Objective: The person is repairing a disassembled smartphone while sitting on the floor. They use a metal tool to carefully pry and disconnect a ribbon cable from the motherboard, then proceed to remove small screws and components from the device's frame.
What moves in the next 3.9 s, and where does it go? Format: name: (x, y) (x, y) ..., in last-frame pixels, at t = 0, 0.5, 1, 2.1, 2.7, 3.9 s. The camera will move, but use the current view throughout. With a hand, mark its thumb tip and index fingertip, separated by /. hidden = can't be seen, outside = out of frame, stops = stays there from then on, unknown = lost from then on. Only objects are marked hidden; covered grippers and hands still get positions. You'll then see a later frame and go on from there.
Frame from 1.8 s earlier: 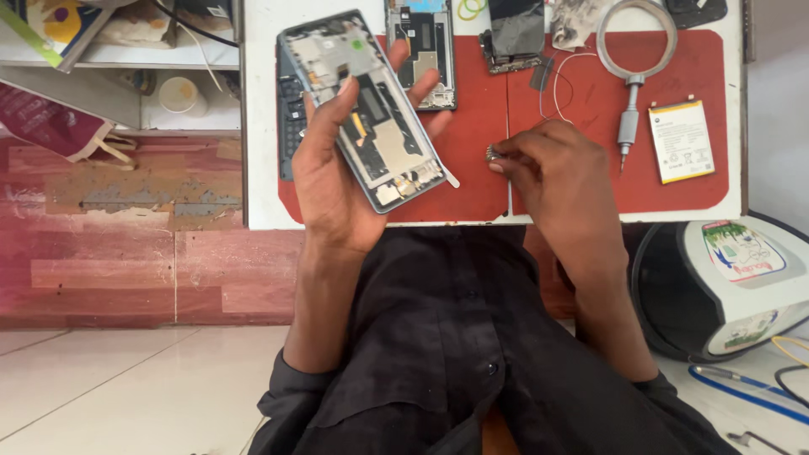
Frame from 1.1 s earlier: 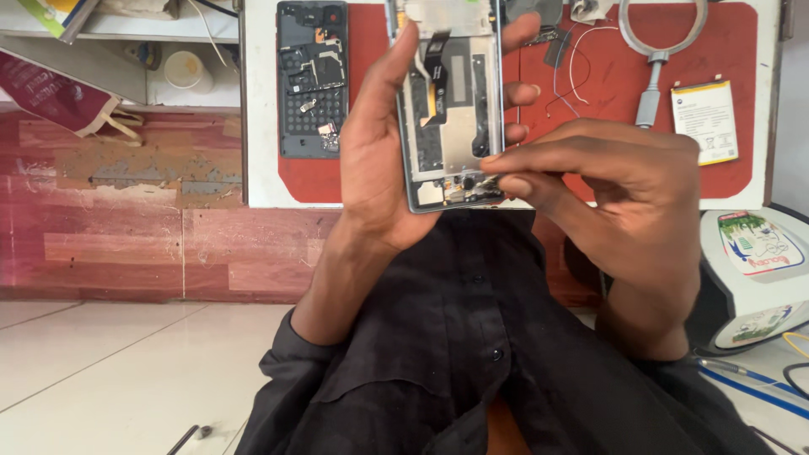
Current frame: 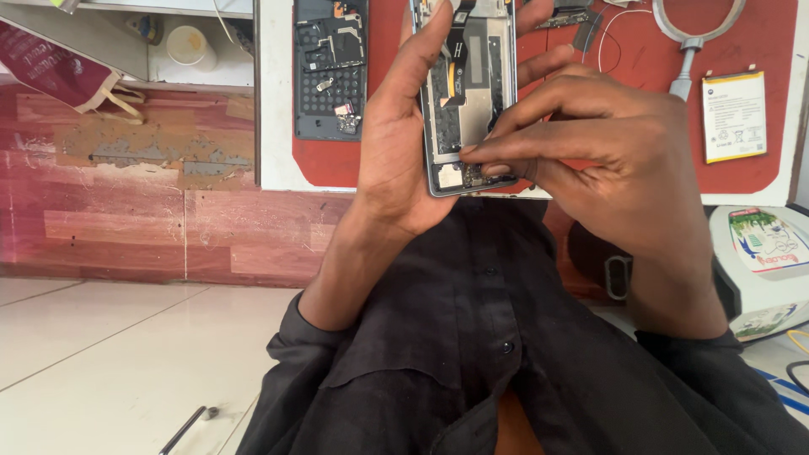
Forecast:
open smartphone frame: (465, 76) (466, 80) (462, 84) (456, 93) (432, 90) (464, 108)
small circuit board: (475, 172) (474, 176) (472, 170) (465, 178) (493, 163) (507, 127)
small square speaker module: (449, 177) (448, 181) (447, 183) (440, 189) (423, 181) hidden
left hand: (420, 15)/outside (400, 27)/outside (398, 40)/outside (385, 49)/outside (360, 51)/(439, 8) (424, 63)/(465, 41)
right hand: (501, 157)/(483, 148) (487, 171)/(473, 164) (487, 161)/(484, 144) (475, 177)/(478, 163) (507, 157)/(517, 140) (473, 204)/(435, 189)

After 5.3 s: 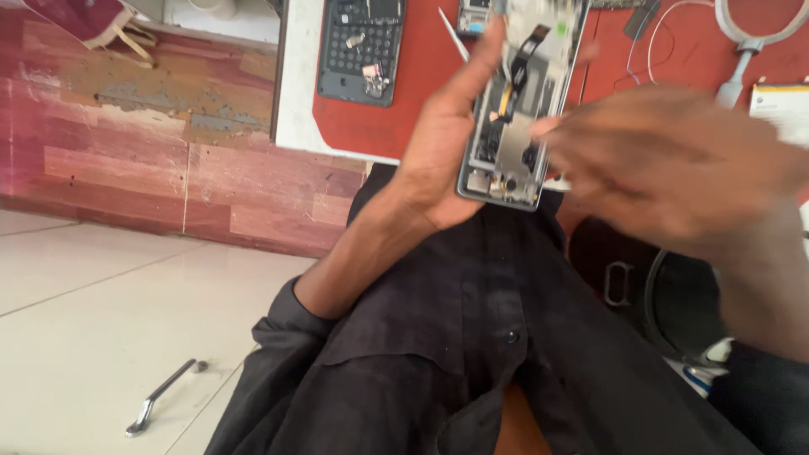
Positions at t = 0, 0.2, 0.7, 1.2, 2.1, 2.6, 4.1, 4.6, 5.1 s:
open smartphone frame: (522, 91) (524, 83) (395, 70) (394, 61) (409, 79) (394, 83) (418, 84) (355, 72) (222, 63)
metal tweezers: (455, 37) (455, 37) (455, 37) (481, 61) (478, 205) (466, 202) (464, 182) (589, 82) (533, 103)
small square speaker module: (479, 182) (471, 179) (392, 166) (388, 165) (408, 173) (405, 170) (423, 171) (549, 84) (506, 91)
left hand: (487, 40)/(576, 36) (457, 30)/(557, 15) (326, 39)/outside (299, 16)/(408, 15) (328, 48)/(415, 43) (309, 51)/(408, 49) (337, 56)/(421, 43) (275, 49)/(331, 10) (110, 53)/outside
right hand: (579, 168)/(574, 145) (713, 107)/(735, 63) (605, 99)/(628, 87) (498, 83)/(511, 77) (488, 203)/(505, 185) (478, 202)/(494, 184) (435, 190)/(453, 134) (530, 100)/(547, 78) (533, 107)/(526, 81)

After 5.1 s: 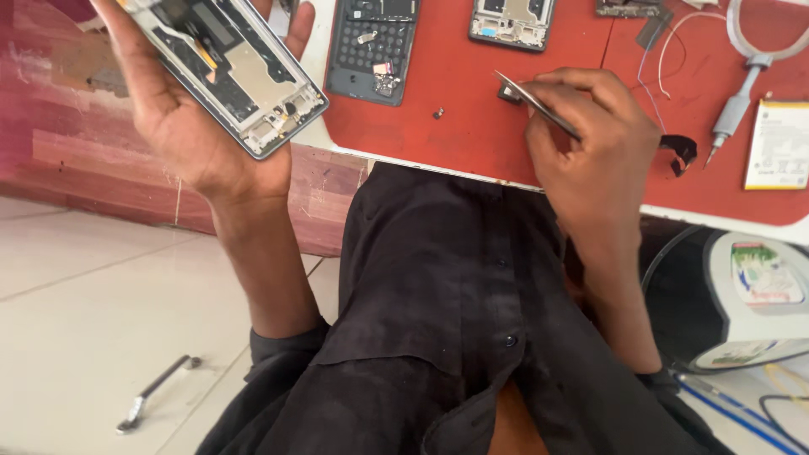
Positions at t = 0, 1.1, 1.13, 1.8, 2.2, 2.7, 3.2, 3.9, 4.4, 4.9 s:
open smartphone frame: (221, 57) (442, 82) (444, 82) (484, 94) (537, 107) (525, 110) (518, 113) (514, 117) (505, 115) (497, 113)
metal tweezers: (540, 106) (622, 128) stops
small square speaker module: (511, 92) (527, 86) (527, 86) (527, 86) hidden hidden hidden hidden hidden hidden
thin blue antenna cable: (641, 73) (641, 73) (642, 66) outside (695, 93) (648, 93) (626, 104) (567, 76) (517, 83) (500, 88)
left hand: (105, 43)/outside (382, 53)/(449, 5) (383, 55)/(449, 8) (460, 62)/outside (592, 178)/(563, 82) (577, 135)/(579, 123) (558, 128)/(558, 134) (555, 136)/(559, 137) (559, 136)/(551, 131) (548, 119)/(545, 116)
right hand: (539, 110)/(532, 83) (688, 95)/(713, 87) (675, 96)/(700, 89) outside (752, 88)/(736, 94) (657, 108)/(644, 100) (603, 123)/(596, 118) (597, 121)/(602, 101) (586, 121)/(596, 99) (568, 134)/(606, 86)

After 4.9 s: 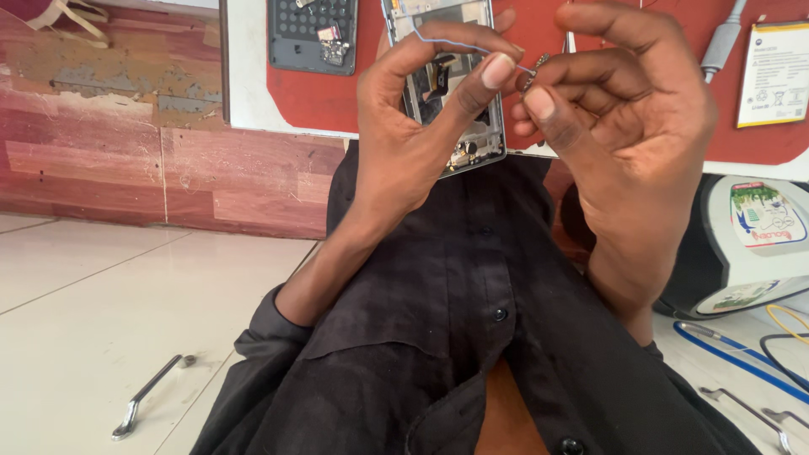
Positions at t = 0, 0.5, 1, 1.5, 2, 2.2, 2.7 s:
open smartphone frame: (447, 70) (444, 73) (443, 77) (451, 83) (449, 85) (451, 86) (457, 91)
thin blue antenna cable: (461, 44) (505, 46) (490, 45) (489, 46) (497, 52) (516, 53) (517, 64)
left hand: (504, 71)/(503, 67) (504, 82)/(506, 76) (491, 72)/(492, 80) (495, 81)/(501, 88) (494, 87)/(505, 79) (498, 94)/(507, 74) (503, 97)/(512, 87)
right hand: (529, 86)/(569, 24) (514, 105)/(567, 21) (514, 114)/(552, 31) (517, 107)/(527, 54) (513, 111)/(538, 54) (524, 105)/(557, 37) (536, 104)/(586, 15)

